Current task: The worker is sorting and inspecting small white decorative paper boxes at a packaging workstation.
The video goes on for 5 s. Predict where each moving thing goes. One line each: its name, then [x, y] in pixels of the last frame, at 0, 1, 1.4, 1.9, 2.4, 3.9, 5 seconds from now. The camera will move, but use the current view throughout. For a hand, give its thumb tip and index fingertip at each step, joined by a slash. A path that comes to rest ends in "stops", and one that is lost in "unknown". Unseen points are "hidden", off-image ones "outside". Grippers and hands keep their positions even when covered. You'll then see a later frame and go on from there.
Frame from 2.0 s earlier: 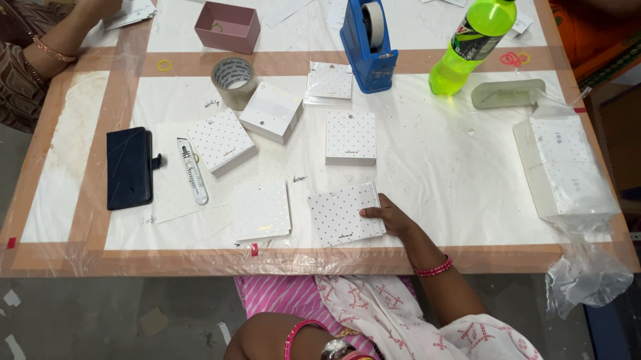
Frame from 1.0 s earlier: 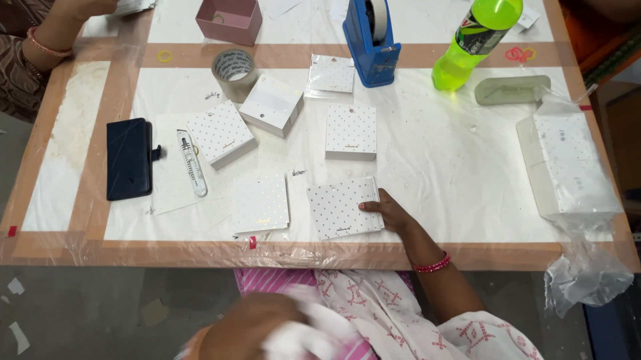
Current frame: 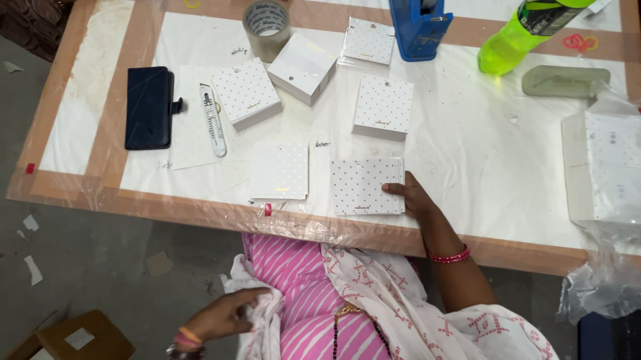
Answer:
stack of white dotted cards: [368, 186] [364, 188] [364, 191] [362, 188] [380, 170] [363, 198] [376, 201]
left hand: [253, 321]/[267, 289] [280, 263]/[286, 257] [311, 272]/[317, 261] [295, 236]/[294, 224] [347, 200]/[345, 176] [351, 217]/[322, 161] [329, 200]/[315, 176]
right hand: [385, 187]/[378, 176] [382, 190]/[376, 181] [382, 192]/[376, 182] [380, 188]/[373, 180] [395, 176]/[385, 162] [381, 201]/[372, 190] [378, 197]/[368, 192]

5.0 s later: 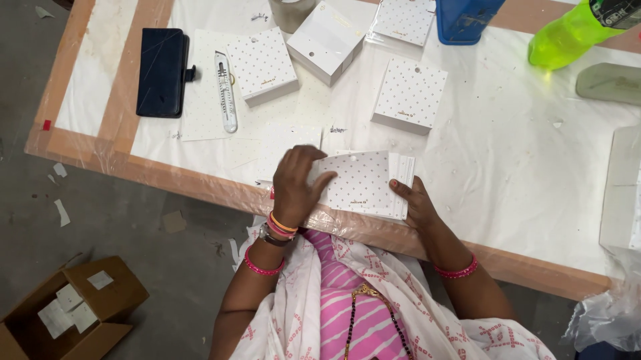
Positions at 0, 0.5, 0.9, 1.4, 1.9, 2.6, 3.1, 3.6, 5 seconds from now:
stack of white dotted cards: [391, 186] [395, 172] [387, 172] [382, 174] [379, 176] [380, 178] [387, 173] [394, 169] [399, 179]
white dotted card: [356, 182] [328, 194] [246, 175] [267, 170] [267, 170] [267, 170] [267, 170] [267, 170] hidden
white dotted card: hidden hidden hidden hidden hidden hidden [349, 189] [297, 176] [282, 154]
left hand: [337, 180]/[325, 154] [296, 195]/[299, 195] [248, 139]/[247, 123] [309, 156]/[280, 115] [323, 165]/[298, 122] [356, 200]/[338, 141] [315, 180]/[312, 175] [267, 159]/[269, 153] [340, 171]/[333, 156]
right hand: [394, 183]/[384, 175] [407, 175]/[398, 165] [409, 178]/[399, 164] [403, 180]/[395, 167] [399, 182]/[391, 170] [397, 183]/[391, 171] [405, 177]/[398, 165] [415, 177]/[405, 161] [397, 181]/[391, 171]

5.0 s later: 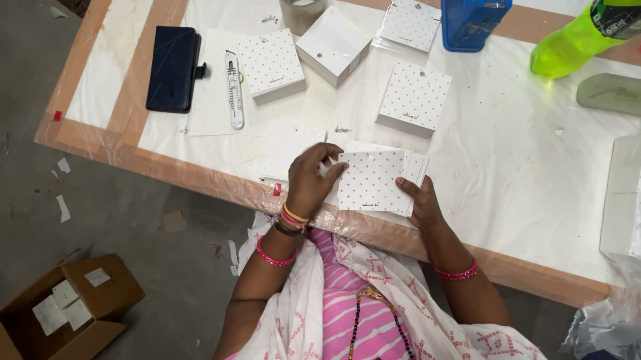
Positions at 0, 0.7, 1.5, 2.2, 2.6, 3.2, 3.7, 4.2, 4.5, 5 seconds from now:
stack of white dotted cards: [403, 180] [398, 172] [383, 178] [406, 178] [406, 173] [388, 166] [374, 165] [372, 170] [372, 169] [396, 160]
white dotted card: [371, 181] [328, 169] [275, 147] [275, 147] [275, 147] hidden hidden hidden hidden hidden
white dotted card: hidden hidden hidden [366, 177] [343, 168] [290, 147] [267, 141] stops
left hand: [345, 168]/[338, 153] [290, 166]/[291, 165] [360, 190]/[339, 129] [348, 178]/[335, 148] [309, 180]/[309, 180] [268, 122]/[269, 110] [347, 181]/[323, 127] [345, 198]/[327, 129] [343, 198]/[327, 130] [333, 157]/[317, 145]
right hand: [400, 181]/[394, 172] [409, 177]/[403, 165] [401, 180]/[393, 170] [403, 176]/[392, 168] [409, 172]/[403, 162] [406, 171]/[400, 161] [391, 168]/[383, 158] [390, 171]/[382, 163] [389, 169]/[382, 162] [396, 162]/[390, 153]

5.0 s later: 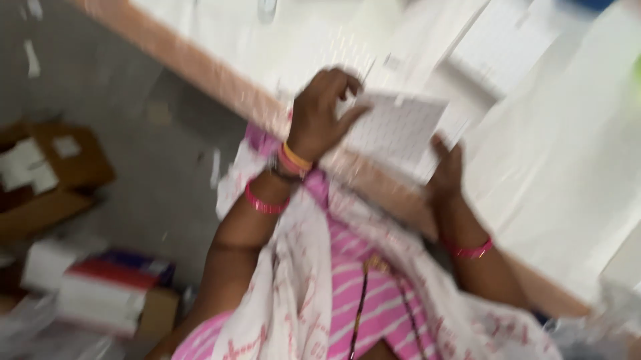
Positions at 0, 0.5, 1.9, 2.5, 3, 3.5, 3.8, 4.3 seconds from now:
stack of white dotted cards: [431, 135] [437, 134] [403, 133] [399, 133] [431, 128] [426, 130] [403, 134] [398, 137]
white dotted card: [394, 130] [401, 142] [345, 37] [345, 37] [345, 37] [345, 37] hidden hidden
white dotted card: hidden hidden hidden hidden [405, 107] [392, 117] [327, 69] [320, 47]
left hand: [368, 112]/[355, 90] [354, 156]/[358, 154] [338, 81]/[326, 22] [359, 155]/[380, 72] [337, 124]/[334, 120] [329, 129]/[324, 129] [291, 36]/[290, 23] [371, 148]/[378, 70]
right hand: [431, 138]/[425, 124] [430, 143]/[419, 126] [421, 145]/[416, 129] [422, 143]/[415, 130] [429, 140]/[419, 128] [426, 143]/[415, 130] [426, 141]/[416, 129] [421, 147]/[410, 132]

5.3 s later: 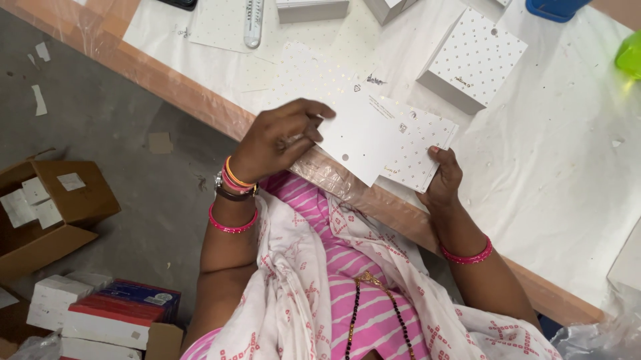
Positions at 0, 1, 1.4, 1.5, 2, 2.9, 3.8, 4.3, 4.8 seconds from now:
stack of white dotted cards: [416, 147] [393, 148] [424, 146] [410, 133] [422, 144] [393, 148] [416, 146] [404, 136] [394, 143]
white dotted card: [361, 134] [310, 79] [310, 79] [310, 79] [310, 79] hidden hidden hidden hidden
white dotted card: hidden hidden [389, 149] [388, 154] [375, 155] [308, 89] [308, 89] [308, 89] hidden
white dotted card: hidden hidden hidden hidden hidden hidden [376, 139] [326, 132] [324, 99]
left hand: [314, 140]/[313, 140] [361, 165]/[364, 91] [355, 129]/[348, 114] [347, 133]/[343, 129] [323, 149]/[324, 148] [362, 158]/[360, 83] [336, 141]/[330, 136] [298, 125]/[297, 126] [324, 91]/[309, 43]
right hand: [435, 150]/[421, 135] [419, 150]/[405, 141] [430, 146]/[408, 136] [428, 147]/[411, 135] [430, 145]/[414, 134] [418, 151]/[404, 141] [433, 145]/[415, 133] [425, 147]/[416, 134] [416, 150]/[407, 135]

